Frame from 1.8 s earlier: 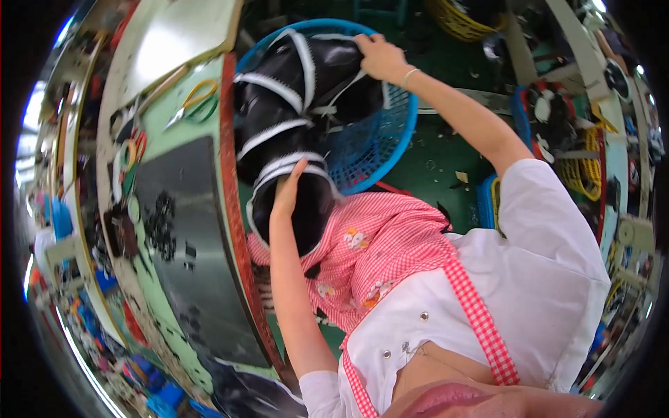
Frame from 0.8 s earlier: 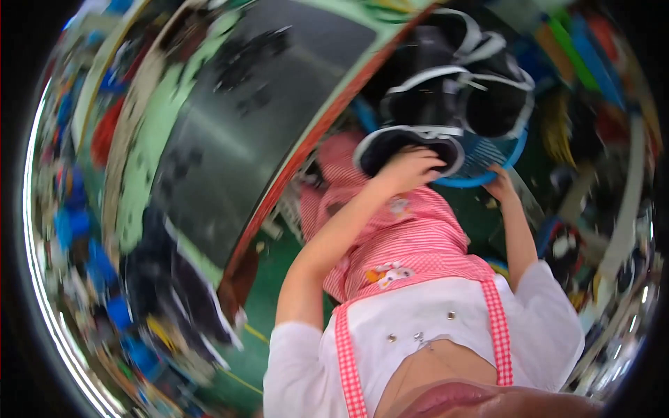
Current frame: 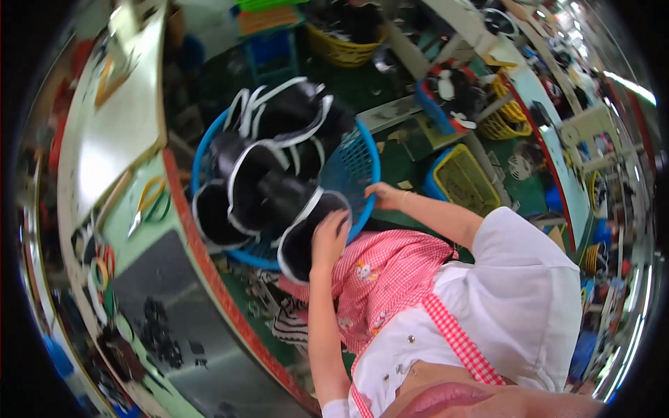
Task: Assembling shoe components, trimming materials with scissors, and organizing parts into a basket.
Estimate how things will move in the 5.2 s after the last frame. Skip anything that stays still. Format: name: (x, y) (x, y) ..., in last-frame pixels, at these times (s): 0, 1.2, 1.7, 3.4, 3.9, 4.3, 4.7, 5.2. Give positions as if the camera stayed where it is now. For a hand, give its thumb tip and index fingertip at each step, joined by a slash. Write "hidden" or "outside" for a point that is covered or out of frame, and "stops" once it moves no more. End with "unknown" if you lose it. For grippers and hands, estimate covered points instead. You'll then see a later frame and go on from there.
round blue plastic basket: (298, 183) (537, 67) (587, 101) hidden hidden hidden hidden hidden
stack of black boot uppers with white trim: (274, 172) (463, 37) hidden hidden hidden hidden hidden hidden
left hand: (348, 225)/(346, 215) (391, 78)/(389, 67) (250, 174)/(251, 159) (244, 262)/(241, 250) outside outside outside outside
right hand: (365, 196)/(364, 191) (537, 100)/(539, 101) (586, 92)/(581, 91) (517, 128)/(512, 126) (353, 195)/(355, 201) (354, 211)/(357, 216) (312, 204)/(316, 207) (296, 406)/(304, 399)

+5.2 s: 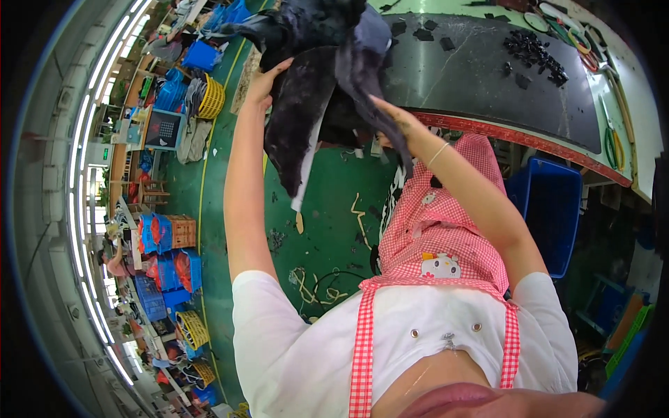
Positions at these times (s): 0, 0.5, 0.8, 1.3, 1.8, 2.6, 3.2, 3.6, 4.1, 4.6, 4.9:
black fleece-lined boot upper: (364, 68) (495, 86) (512, 109) (452, 199) (445, 217) (430, 203) (450, 207) (456, 223) (451, 231) (451, 197) (450, 184)
black fleece-lined boot upper: (298, 94) (454, 185) (457, 188) (488, 164) stops
left hand: (289, 63)/(291, 58) (444, 185)/(448, 183) (459, 226)/(465, 224) (363, 180)/(391, 148) (386, 173)/(409, 147) (392, 143)/(401, 123) (412, 150)/(414, 155) (425, 178)/(427, 170) (414, 177)/(416, 172) (398, 156)/(402, 130) (383, 126)/(394, 118)
right hand: (379, 97)/(371, 108) (540, 128)/(539, 111) (553, 123)/(545, 102) (505, 191)/(504, 180) (508, 197)/(509, 177) (472, 202)/(477, 167) (453, 240)/(454, 215) (457, 191)/(457, 176) (468, 198)/(471, 188) (463, 174)/(468, 147) (449, 200)/(454, 176)

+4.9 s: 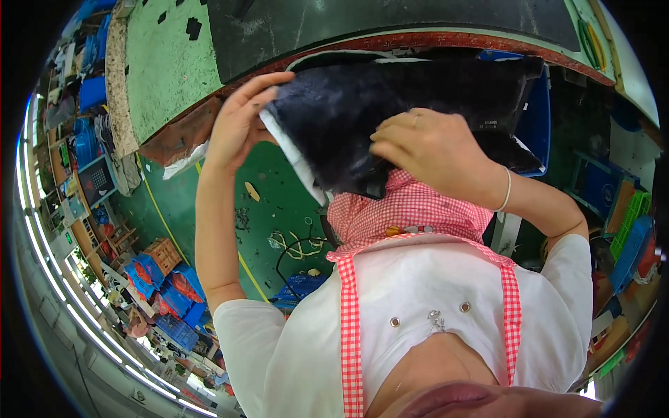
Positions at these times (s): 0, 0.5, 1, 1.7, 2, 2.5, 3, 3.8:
black fleece-lined boot upper: (387, 115) (401, 119) (391, 124) (409, 134) (408, 130) (408, 131) (409, 126) (413, 129)
small black zipper slider: hidden hidden hidden hidden outside outside (435, 22) hidden
left hand: (269, 92)/(281, 72) (316, 194)/(354, 150) (325, 126)/(327, 103) (385, 104)/(372, 93) (390, 104)/(388, 81) (391, 103)/(394, 91) (395, 92)/(393, 90) (392, 88)/(389, 86)
right hand: (389, 154)/(385, 122) (413, 193)/(395, 151) (407, 134)/(402, 128) (388, 117)/(384, 111) outside outside (436, 7)/(430, 3) (465, 153)/(454, 156)

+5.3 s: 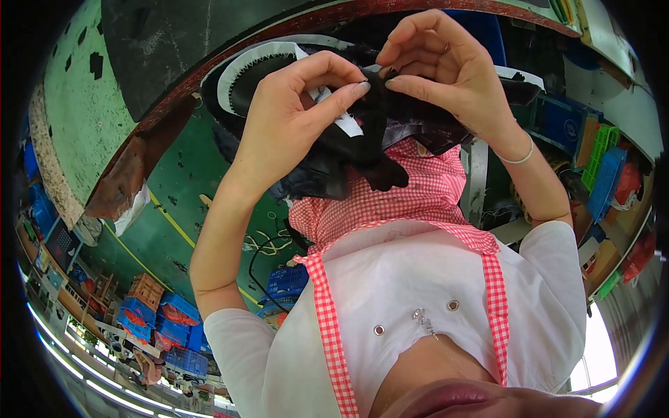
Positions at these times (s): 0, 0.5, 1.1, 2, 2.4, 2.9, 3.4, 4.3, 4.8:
black fleece-lined boot upper: (371, 115) (371, 120) (390, 106) (365, 115) (371, 115) (375, 116) (375, 116) (373, 117) (368, 111)
small black zipper slider: (387, 75) (378, 89) (370, 102) (360, 117) hidden hidden hidden hidden hidden
left hand: (360, 91)/(358, 84) (365, 94)/(362, 83) (343, 95)/(344, 88) (343, 112)/(344, 103) (353, 87)/(352, 76) (361, 101)/(359, 85) (363, 103)/(362, 85) (364, 84)/(360, 80) (365, 68)/(356, 55)
right hand: (397, 79)/(397, 37) (387, 81)/(376, 27) (491, 108)/(500, 137) (370, 85)/(373, 64) (392, 91)/(392, 73) (398, 104)/(399, 89) (398, 100)/(396, 85) (394, 110)/(389, 99) (395, 141)/(394, 132)

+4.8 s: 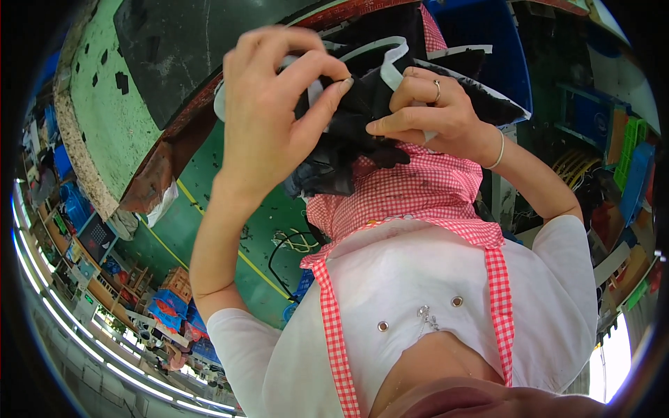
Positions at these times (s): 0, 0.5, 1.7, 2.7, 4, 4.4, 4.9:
black fleece-lined boot upper: (355, 110) (301, 51) (232, 76) outside outside outside outside
small black zipper slider: hidden (340, 41) (305, 34) (316, 6) hidden hidden hidden
left hand: (342, 70)/(333, 59) (267, 62)/(269, 11) (210, 128)/(253, 75) (153, 38)/(143, 9) unknown
right hand: (392, 137)/(386, 128) (358, 39)/(361, 19) (319, 37)/outside unknown

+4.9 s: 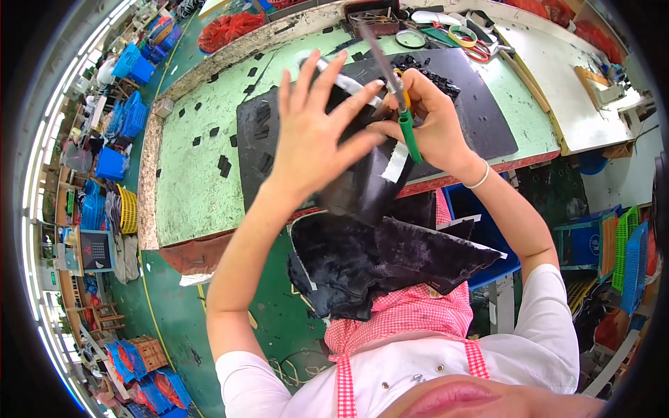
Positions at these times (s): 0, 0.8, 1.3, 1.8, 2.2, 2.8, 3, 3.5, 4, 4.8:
black fleece-lined boot upper: (361, 157) (319, 232) (225, 95) (228, 83) stops
black fleece-lined boot upper: (376, 259) (376, 259) (376, 259) (365, 263) (359, 263) (375, 275) (369, 283) (370, 276) (370, 268) (371, 268)
scissors with green and yellow handles: (399, 99) (407, 179) (507, 98) (511, 110) stops
small black zipper slider: hidden hidden hidden hidden hidden hidden hidden hidden (364, 208) (368, 232)
left hand: (369, 128)/(370, 91) (368, 184)/(366, 178) (237, 119)/(220, 119) (302, 280)/(329, 258) (323, 261)/(324, 248) (371, 256)/(360, 254) (365, 244)/(353, 239) (365, 243)/(362, 230) (353, 232)/(347, 229) (354, 238)/(351, 223)
right hand: (378, 128)/(395, 104) (418, 204)/(433, 199) (507, 104)/(516, 97) (371, 286)/(370, 249) (378, 277)/(373, 262) (367, 259)/(371, 264) (372, 267)/(381, 260) (388, 112)/(395, 103) (375, 203)/(370, 200) (378, 238)/(376, 232)

